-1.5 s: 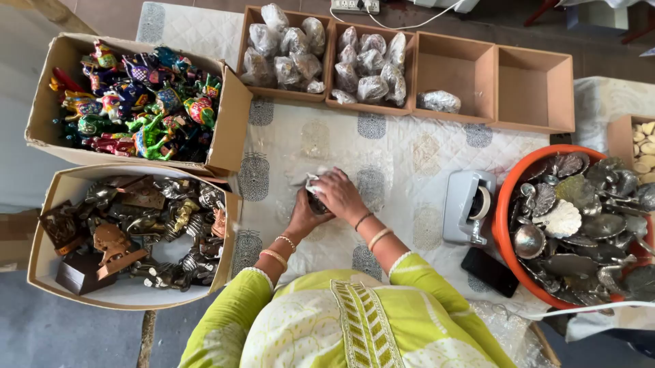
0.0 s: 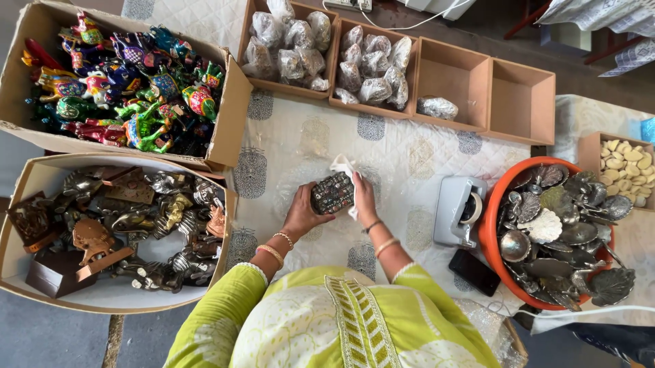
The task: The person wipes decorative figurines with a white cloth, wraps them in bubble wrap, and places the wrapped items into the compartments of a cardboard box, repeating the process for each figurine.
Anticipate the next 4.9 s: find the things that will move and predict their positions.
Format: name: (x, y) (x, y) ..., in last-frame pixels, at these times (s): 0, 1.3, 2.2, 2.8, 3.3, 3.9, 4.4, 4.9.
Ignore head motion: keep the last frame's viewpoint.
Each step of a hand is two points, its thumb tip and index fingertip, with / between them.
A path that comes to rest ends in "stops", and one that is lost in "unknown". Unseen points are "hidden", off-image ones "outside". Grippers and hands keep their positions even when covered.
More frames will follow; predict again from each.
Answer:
small ornate metal trinket box: (333, 193) (340, 209) (332, 186) (337, 187) (336, 183) (343, 179) (343, 173) (334, 177)
white wiping cloth: (346, 176) (347, 193) (353, 196) (361, 203) (352, 211) stops
left hand: (333, 217)/(314, 182) (328, 228)/(332, 202) (333, 200)/(315, 184) (337, 207)/(320, 179) (328, 200)/(327, 169) (334, 197)/(339, 164) (336, 179)/(338, 158) (329, 153)/(323, 148)
right hand: (356, 173)/(347, 181) (342, 183)/(342, 188) (340, 210)/(347, 200) (365, 195)/(362, 186) (352, 191)/(353, 175) (342, 194)/(352, 179) (347, 186)/(353, 176) (344, 196)/(352, 177)

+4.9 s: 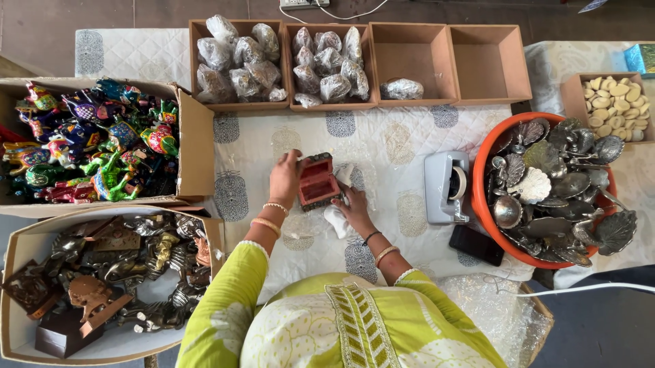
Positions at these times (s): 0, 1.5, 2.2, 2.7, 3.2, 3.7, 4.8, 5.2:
white wiping cloth: (339, 213) (317, 193) (318, 197) (398, 185) (405, 183) stops
left hand: (307, 161)/(301, 157) (301, 181)/(298, 163) (301, 184)/(297, 167) (299, 191)/(299, 172) (309, 204)/(308, 185) (315, 210)/(312, 185) (314, 210)/(312, 186) (314, 212)/(303, 178)
right hand: (330, 200)/(337, 180) (303, 217)/(307, 201) (323, 216)/(322, 202) (378, 199)/(401, 177) (340, 192)/(344, 175) (336, 201)/(345, 181) (326, 207)/(340, 167) (328, 207)/(335, 176)

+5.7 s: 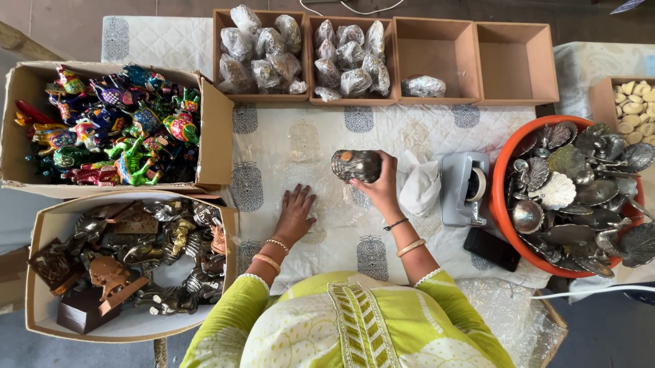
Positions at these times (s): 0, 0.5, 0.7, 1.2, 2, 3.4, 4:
small ornate metal trinket box: (356, 166) (335, 184) (337, 189) (339, 190) (337, 185) stops
left hand: (314, 221)/(314, 195) (315, 220)/(314, 194) (315, 219)/(316, 195) (314, 217)/(315, 194) (295, 198)/(273, 181) (327, 176)/(332, 162) (342, 176)/(343, 156)
right hand: (352, 179)/(375, 152) (342, 203)/(325, 194) (340, 216)/(333, 201) (336, 216)/(340, 173) (335, 212)/(336, 167) (344, 194)/(356, 168) (341, 192)/(347, 163)

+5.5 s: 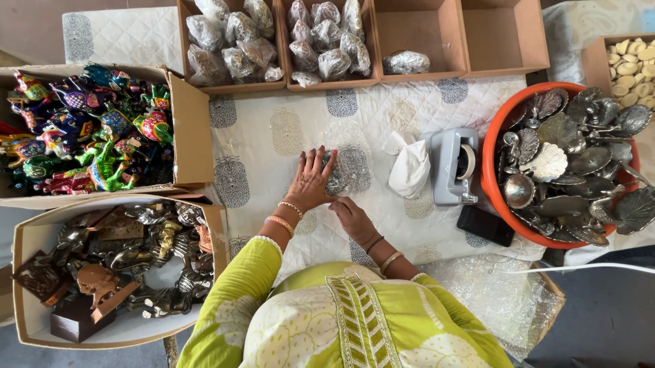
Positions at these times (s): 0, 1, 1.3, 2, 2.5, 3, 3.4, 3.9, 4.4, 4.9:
right hand: (336, 210)/(333, 207) (333, 204)/(335, 200) (337, 201)/(335, 199) (341, 213)/(353, 193) (344, 202)/(343, 198) (342, 197)/(334, 194) (344, 201)/(344, 195) (340, 191)/(345, 187) (344, 178)/(346, 179) (364, 186)/(358, 176)

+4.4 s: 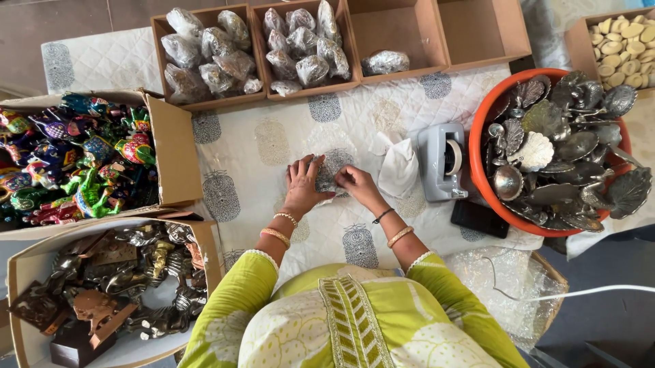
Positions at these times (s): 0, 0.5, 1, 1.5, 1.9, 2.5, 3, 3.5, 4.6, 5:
right hand: (337, 178)/(339, 178) (356, 184)/(350, 175) (339, 168)/(344, 165) (382, 186)/(384, 181) (461, 190)/(466, 185) (460, 191)/(464, 191) (455, 204)/(460, 204) (431, 212)/(430, 213) (337, 191)/(339, 188) (337, 190)/(343, 177)

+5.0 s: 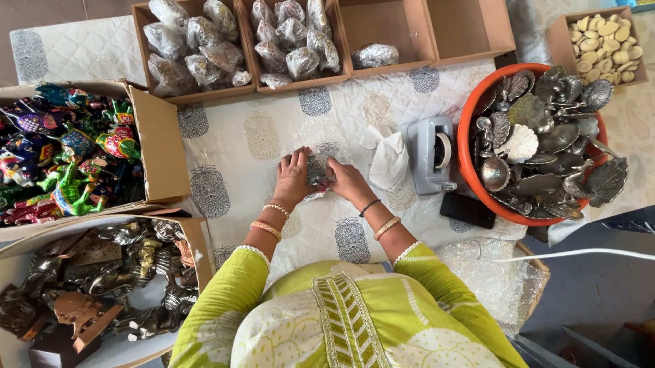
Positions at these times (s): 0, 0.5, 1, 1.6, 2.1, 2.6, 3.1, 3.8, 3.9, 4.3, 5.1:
small ornate metal trinket box: (313, 171) (311, 170) (310, 171) (310, 175) (307, 187) (306, 187) (304, 182) (304, 180) (304, 180) (308, 182) (322, 179)
clear bubble wrap sheet: (317, 169) (316, 168) (316, 170) (321, 175) (308, 184) (308, 184) (306, 178) (306, 178) (307, 177) (309, 179) (325, 171)
left hand: (323, 193)/(306, 147) (324, 190)/(305, 147) (321, 189)/(308, 150) (321, 187)/(310, 153) (298, 158)/(301, 151) (304, 158)/(297, 155) (291, 149)/(293, 143) (308, 150)/(301, 146) (309, 149)/(303, 145) (318, 152)/(308, 141) (315, 181)/(318, 160)
right hand: (325, 182)/(331, 169) (329, 187)/(330, 179) (328, 189)/(330, 182) (349, 185)/(350, 185) (311, 197)/(311, 173) (310, 198)/(310, 176) (303, 173)/(312, 166) (303, 172)/(303, 153) (303, 170)/(304, 152) (309, 171)/(314, 155) (313, 146)/(310, 130)

